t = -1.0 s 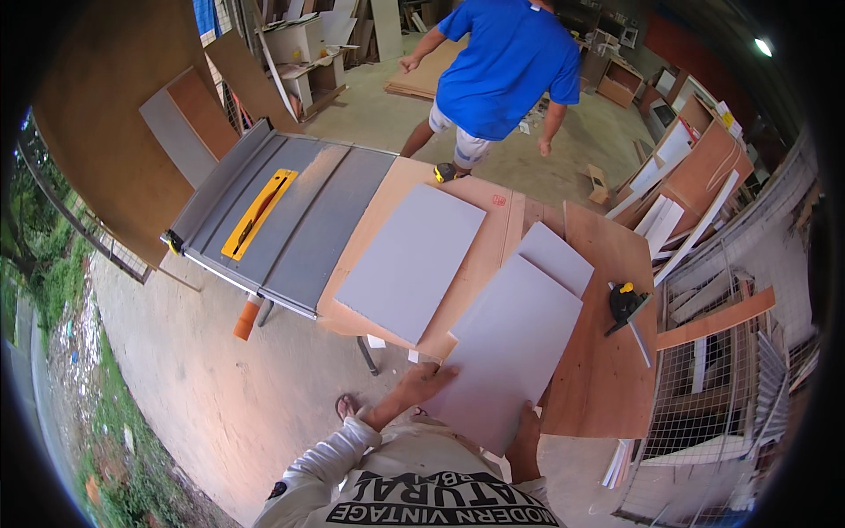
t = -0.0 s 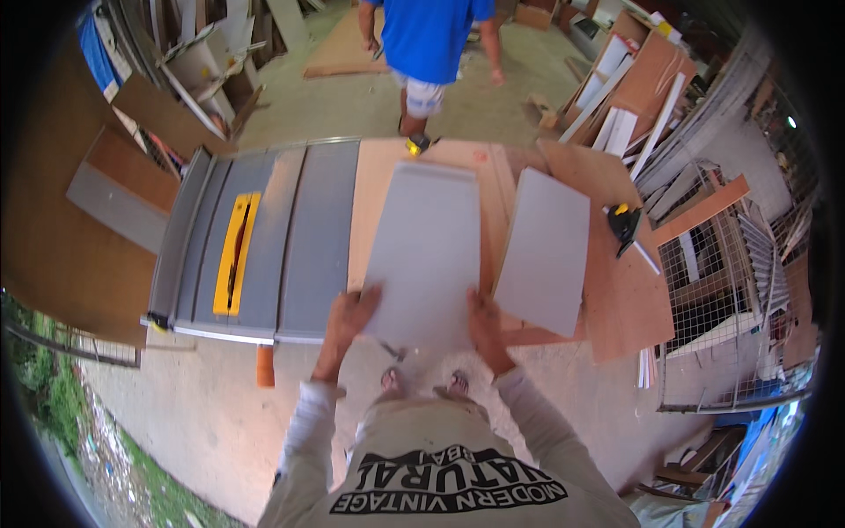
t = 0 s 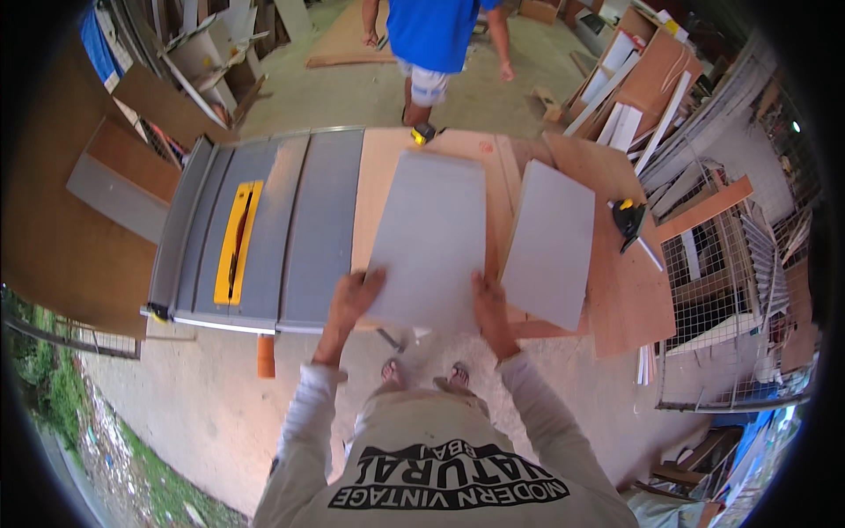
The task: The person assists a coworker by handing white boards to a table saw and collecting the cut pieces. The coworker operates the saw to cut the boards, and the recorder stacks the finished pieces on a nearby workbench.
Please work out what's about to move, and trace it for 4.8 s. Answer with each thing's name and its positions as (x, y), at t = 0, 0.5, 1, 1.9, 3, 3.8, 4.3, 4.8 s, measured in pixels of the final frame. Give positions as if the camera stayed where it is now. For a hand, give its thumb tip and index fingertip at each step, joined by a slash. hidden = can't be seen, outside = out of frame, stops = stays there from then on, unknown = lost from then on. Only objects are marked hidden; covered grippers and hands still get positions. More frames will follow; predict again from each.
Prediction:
white rectangular board: (429, 238) (431, 215) (431, 220) stops
left hand: (380, 273)/(374, 286) (382, 310)/(357, 285) (393, 315)/(377, 293) (406, 335)/(389, 331) (423, 340)/(406, 311) (447, 343)/(434, 318) (415, 324)/(413, 323) (473, 350)/(473, 341)
right hand: (475, 273)/(475, 275) (480, 239)/(483, 240) (485, 242)/(486, 244) (498, 244)/(494, 227) (500, 268)/(497, 262) stops

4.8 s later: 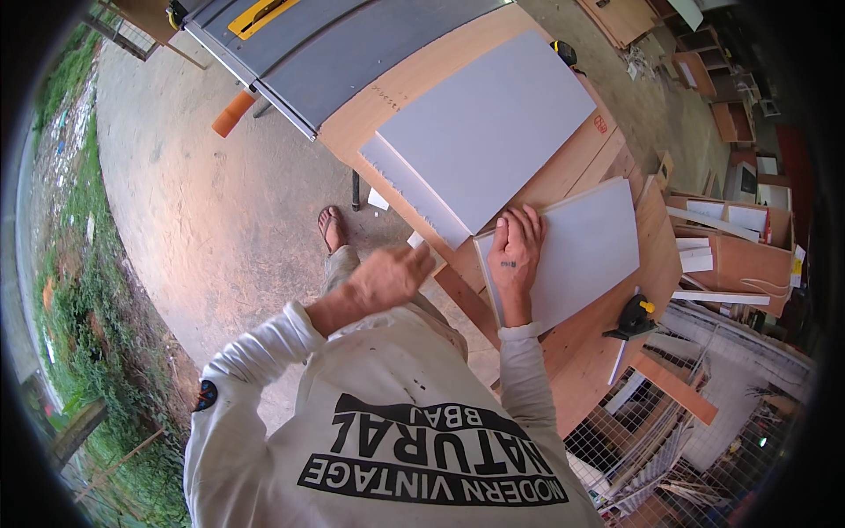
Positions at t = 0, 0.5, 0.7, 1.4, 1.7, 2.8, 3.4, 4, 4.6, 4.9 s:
white rectangular board: (488, 123) (488, 123) (488, 123) (488, 123) (488, 123) (499, 123) (516, 128) (516, 128) (516, 128) hidden
white rectangular board: (570, 251) (570, 251) (570, 251) (568, 253) (572, 267) (564, 256) (561, 251) (577, 280) (534, 179) (492, 138)
left hand: (408, 268)/(416, 260) (399, 200)/(389, 220) (397, 201)/(389, 215) (516, 244)/(519, 209) (532, 229)/(519, 202) (430, 89)/(424, 87) (505, 249)/(519, 221) (566, 238)/(549, 240) (470, 140)/(446, 155) (423, 103)/(406, 110)
right hand: (505, 220)/(508, 216) (502, 220)/(505, 216) (514, 231)/(522, 220) (529, 307)/(555, 309) (556, 335)/(560, 325) (508, 176)/(519, 173) (526, 310)/(544, 309) (589, 345)/(587, 328) (550, 256)/(543, 239) (510, 197)/(505, 195)

